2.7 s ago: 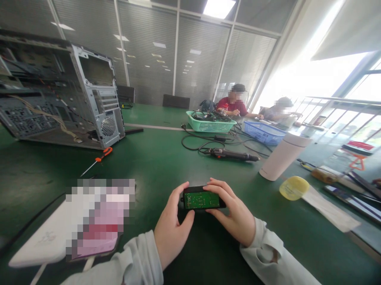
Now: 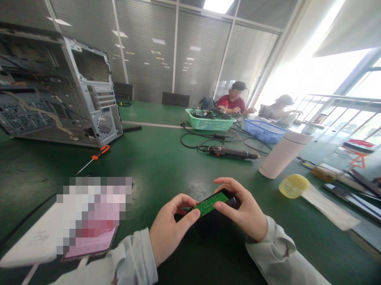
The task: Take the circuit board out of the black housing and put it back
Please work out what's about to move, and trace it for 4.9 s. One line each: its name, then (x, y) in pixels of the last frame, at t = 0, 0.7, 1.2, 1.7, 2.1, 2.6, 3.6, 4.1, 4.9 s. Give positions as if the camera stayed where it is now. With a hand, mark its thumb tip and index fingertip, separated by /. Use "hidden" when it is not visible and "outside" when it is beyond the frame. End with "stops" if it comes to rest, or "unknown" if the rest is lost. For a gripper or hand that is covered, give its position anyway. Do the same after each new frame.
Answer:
black plastic housing: (215, 216) (217, 235) (217, 221) (218, 195) (218, 197) (213, 190) hidden hidden (339, 229)
green circuit board with display: (211, 204) (201, 215) (188, 199) (184, 195) (183, 193) (183, 193) (186, 194) (186, 195) (190, 187)
left hand: (198, 210)/(196, 209) (197, 211)/(198, 215) (179, 197)/(187, 203) (174, 188)/(184, 193) (174, 186)/(186, 198) (175, 186)/(187, 201) (175, 188)/(187, 195) (175, 189)/(185, 194) (188, 196)/(188, 190)
right hand: (212, 202)/(214, 184) (210, 202)/(205, 198) (215, 192)/(212, 190) (221, 185)/(211, 189) (216, 197)/(206, 204) (219, 184)/(206, 193) unknown

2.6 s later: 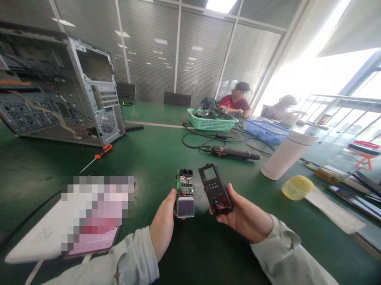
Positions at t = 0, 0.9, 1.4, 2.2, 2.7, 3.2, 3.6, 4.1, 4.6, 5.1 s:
black plastic housing: (215, 190) hidden hidden (345, 232) stops
green circuit board with display: (185, 193) (187, 194) (188, 195) (192, 187) (206, 231) (216, 205) (222, 219) (218, 217) (213, 219) (213, 219)
left hand: (177, 185)/(189, 201) (176, 188)/(189, 195) (177, 189)/(187, 194) (190, 196)/(190, 190) (202, 240)/(208, 221) (193, 222)/(196, 192) (195, 218)/(201, 199) (205, 222)/(203, 201) (210, 225)/(201, 200) (211, 226)/(201, 201)

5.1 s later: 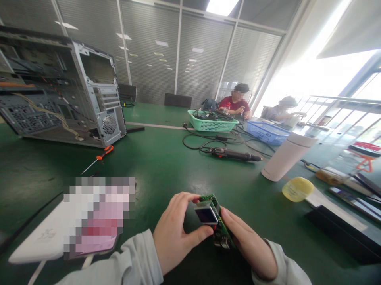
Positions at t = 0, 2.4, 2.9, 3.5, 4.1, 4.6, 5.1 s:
black plastic housing: (342, 233) hidden hidden (250, 203) (197, 198) (207, 203) (203, 201)
green circuit board with display: (214, 221) hidden hidden (249, 203) (195, 191) hidden hidden
left hand: (212, 227)/(202, 203) (191, 214)/(199, 201) (189, 214)/(198, 201) (191, 216)/(197, 190) (188, 200)/(185, 187) (191, 197)/(191, 204) (180, 191)/(183, 224)

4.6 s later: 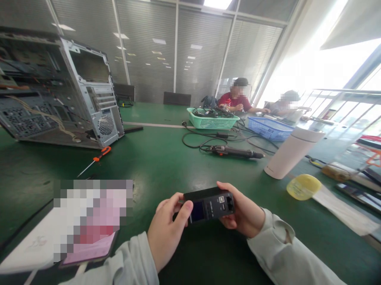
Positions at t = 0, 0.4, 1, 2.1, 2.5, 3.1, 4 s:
black plastic housing: (207, 205) (203, 203) (208, 198) (211, 219) (214, 230) (215, 236) (222, 194)
green circuit board with display: hidden hidden hidden (208, 204) (205, 211) (188, 197) (184, 195)
left hand: (189, 199)/(190, 206) (178, 193)/(182, 228) (197, 218)/(192, 193) (195, 206)/(196, 203) (200, 218)/(203, 214) (177, 195)/(184, 199) (176, 189)/(183, 204)
right hand: (213, 184)/(219, 209) (217, 184)/(217, 209) (212, 185)/(209, 180) (205, 207)/(208, 201) (206, 208)/(211, 209) (209, 221)/(202, 200) (216, 188)/(202, 202)

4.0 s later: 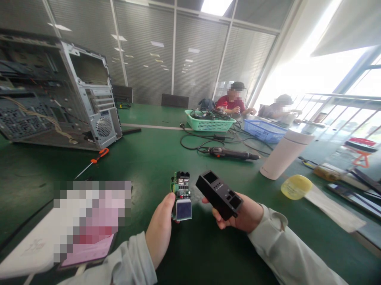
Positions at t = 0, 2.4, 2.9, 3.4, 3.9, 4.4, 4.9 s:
black plastic housing: (219, 195) hidden (342, 214) stops
green circuit board with display: (182, 196) (184, 199) (183, 199) (182, 198) (193, 211) (196, 196) (202, 200)
left hand: (175, 190)/(182, 204) (173, 192)/(183, 199) (174, 192)/(183, 200) (174, 190)/(186, 201) (185, 198)/(193, 210) (185, 194)/(184, 190) (190, 196)/(188, 189)

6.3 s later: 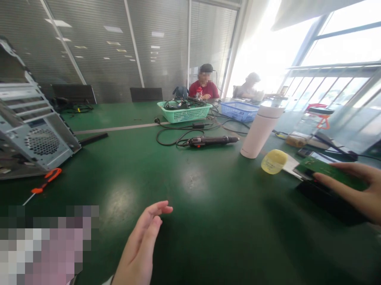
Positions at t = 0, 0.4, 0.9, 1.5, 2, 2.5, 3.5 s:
black plastic housing: (330, 202) (330, 202) (258, 207) (203, 211) (182, 218) (188, 220) (189, 219)
green circuit board with display: hidden hidden hidden (201, 208) (179, 211) hidden hidden
left hand: (155, 213)/(164, 205) (155, 211)/(166, 206) (152, 213)/(166, 209) (163, 228)/(161, 200) (162, 218)/(157, 198) (153, 218)/(168, 209) (165, 219)/(172, 210)

